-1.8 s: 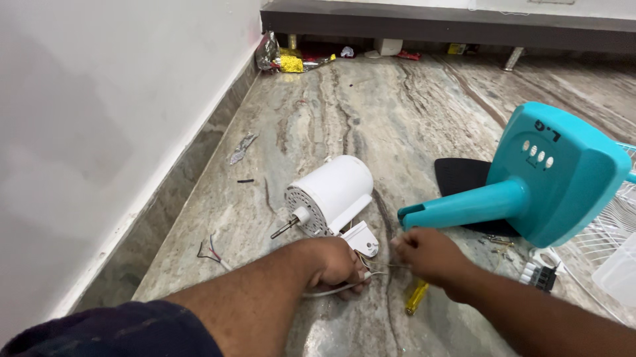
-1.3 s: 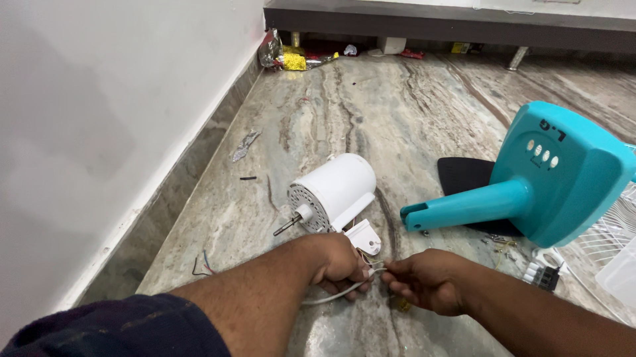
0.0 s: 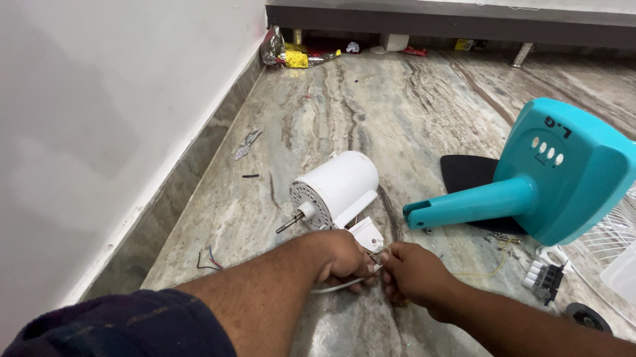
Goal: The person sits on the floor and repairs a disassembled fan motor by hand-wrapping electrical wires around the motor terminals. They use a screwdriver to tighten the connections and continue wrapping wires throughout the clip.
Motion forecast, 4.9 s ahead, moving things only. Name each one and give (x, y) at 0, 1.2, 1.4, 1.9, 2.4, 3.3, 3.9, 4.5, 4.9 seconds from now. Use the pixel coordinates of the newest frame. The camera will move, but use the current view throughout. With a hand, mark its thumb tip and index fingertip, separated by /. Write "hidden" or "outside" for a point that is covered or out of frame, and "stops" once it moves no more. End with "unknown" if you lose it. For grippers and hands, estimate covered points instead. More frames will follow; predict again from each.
white sleeved motor cable: (320, 291) (316, 297) (316, 298) (315, 300) (317, 301) (317, 301) (316, 305) (317, 299) (316, 300)
thin yellow wire: (474, 275) (490, 273) (491, 272) (492, 271) (494, 271) (495, 265) stops
right hand: (382, 254)/(383, 273) (383, 256)/(381, 260) (383, 259)/(384, 258) (385, 258)/(382, 265) (383, 263)/(378, 270) (382, 260)/(380, 263) (384, 265)/(383, 272) stops

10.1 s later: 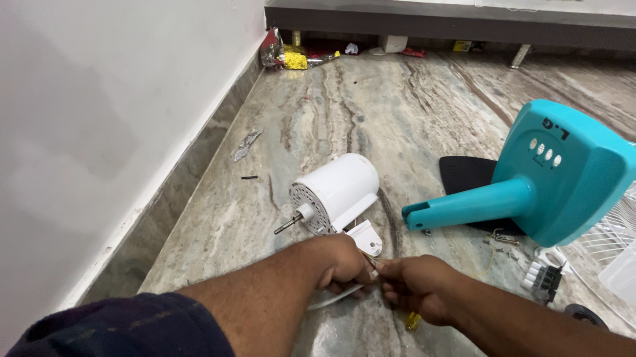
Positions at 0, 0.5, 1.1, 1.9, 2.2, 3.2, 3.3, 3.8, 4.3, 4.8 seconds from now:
white sleeved motor cable: (316, 306) (324, 294) (323, 297) (326, 294) (325, 297) (323, 298) (322, 299) (321, 299) (324, 297) (327, 295)
left hand: (372, 279)/(373, 282) (366, 287)/(367, 285) (363, 286)/(361, 285) (364, 285)/(356, 281) stops
right hand: (380, 265)/(378, 270) (379, 270)/(377, 278) (380, 268)/(376, 271) (380, 269)/(382, 276) (383, 269)/(380, 273) (382, 268)/(380, 272) (383, 269)/(379, 273) (380, 268)/(385, 279) stops

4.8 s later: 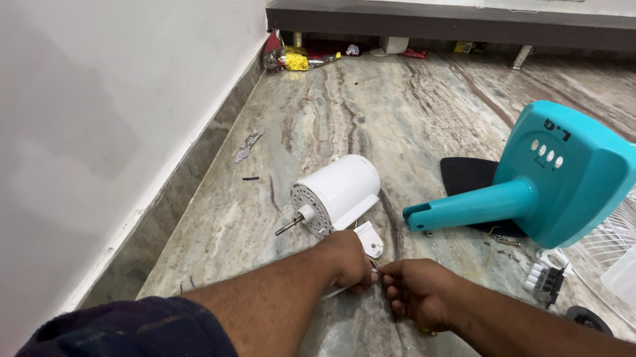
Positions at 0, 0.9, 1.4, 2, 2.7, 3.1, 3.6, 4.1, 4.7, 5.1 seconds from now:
white sleeved motor cable: (328, 296) (330, 295) (332, 291) (330, 299) (303, 298) (294, 297) (295, 287) (293, 287) (290, 292) (293, 299)
thin yellow wire: (489, 256) (486, 255) (485, 254) (483, 253) hidden hidden hidden hidden hidden (435, 243)
left hand: (373, 282)/(361, 281) (370, 288)/(353, 281) (372, 287)/(360, 278) (359, 293)/(345, 277) (341, 285)/(340, 273) (242, 277)/(232, 286) (217, 288)/(214, 291) (203, 304)/(201, 304) (200, 285)/(196, 267) (327, 255)/(315, 245)
right hand: (384, 269)/(389, 277) (382, 267)/(389, 278) (380, 265)/(387, 280) (380, 267)/(390, 274) (375, 263)/(374, 274) (381, 263)/(371, 271) (380, 261)/(370, 267) (383, 264)/(377, 264) (406, 242)/(401, 256) (439, 229)/(430, 240)

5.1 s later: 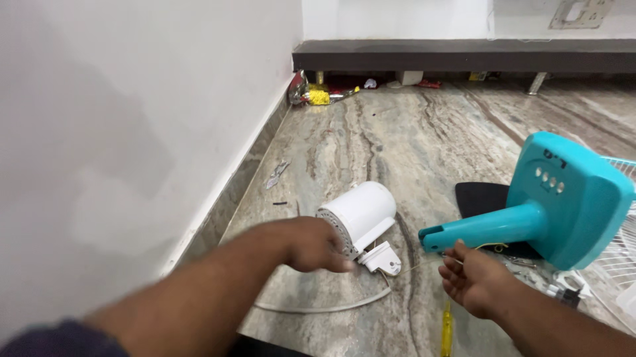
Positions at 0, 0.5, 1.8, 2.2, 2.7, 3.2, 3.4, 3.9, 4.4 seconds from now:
white sleeved motor cable: (313, 310) (235, 311) (253, 297) (253, 298) (253, 299) (254, 299) (257, 299) (251, 305) (277, 288)
thin yellow wire: (452, 259) (461, 268) (430, 292) (430, 294) (427, 291) (429, 285) (429, 284) (427, 280) (422, 292)
left hand: (346, 269)/(334, 258) (353, 311)/(328, 295) (395, 309)/(394, 293) (381, 301)/(376, 298) (385, 300)/(373, 295) (373, 307)/(356, 289) (359, 310)/(352, 293) (372, 301)/(375, 286) (365, 291)/(367, 283)
right hand: (457, 244)/(448, 256) (490, 246)/(474, 250) (437, 294)/(427, 296) (440, 296)/(434, 300) (430, 304)/(433, 284) (437, 303)/(435, 314) (440, 301)/(448, 305) (440, 299)/(441, 293) (422, 299)/(425, 298)

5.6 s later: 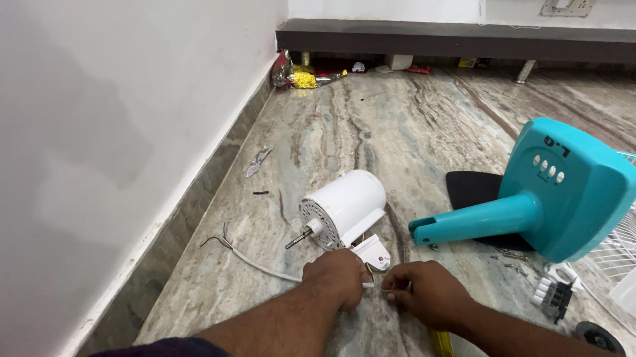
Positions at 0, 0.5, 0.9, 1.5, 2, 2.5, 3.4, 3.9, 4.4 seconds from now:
thin yellow wire: (386, 290) (385, 285) (386, 287) (389, 289) (388, 297) (388, 300) (386, 303) (385, 302) (390, 302)
left hand: (351, 295)/(363, 289) (353, 292)/(365, 289) (354, 294)/(363, 287) (375, 291)/(367, 288) (366, 298)/(351, 293) (371, 302)/(354, 291) (377, 305)/(356, 295) (381, 304)/(359, 294) (380, 306)/(366, 305)
right hand: (392, 300)/(389, 292) (393, 291)/(390, 290) (393, 291)/(388, 291) (394, 296)/(394, 297) (395, 303)/(396, 303) (395, 308)/(397, 305) (392, 308)/(394, 310) (392, 308)/(396, 310) (396, 305)/(407, 317)

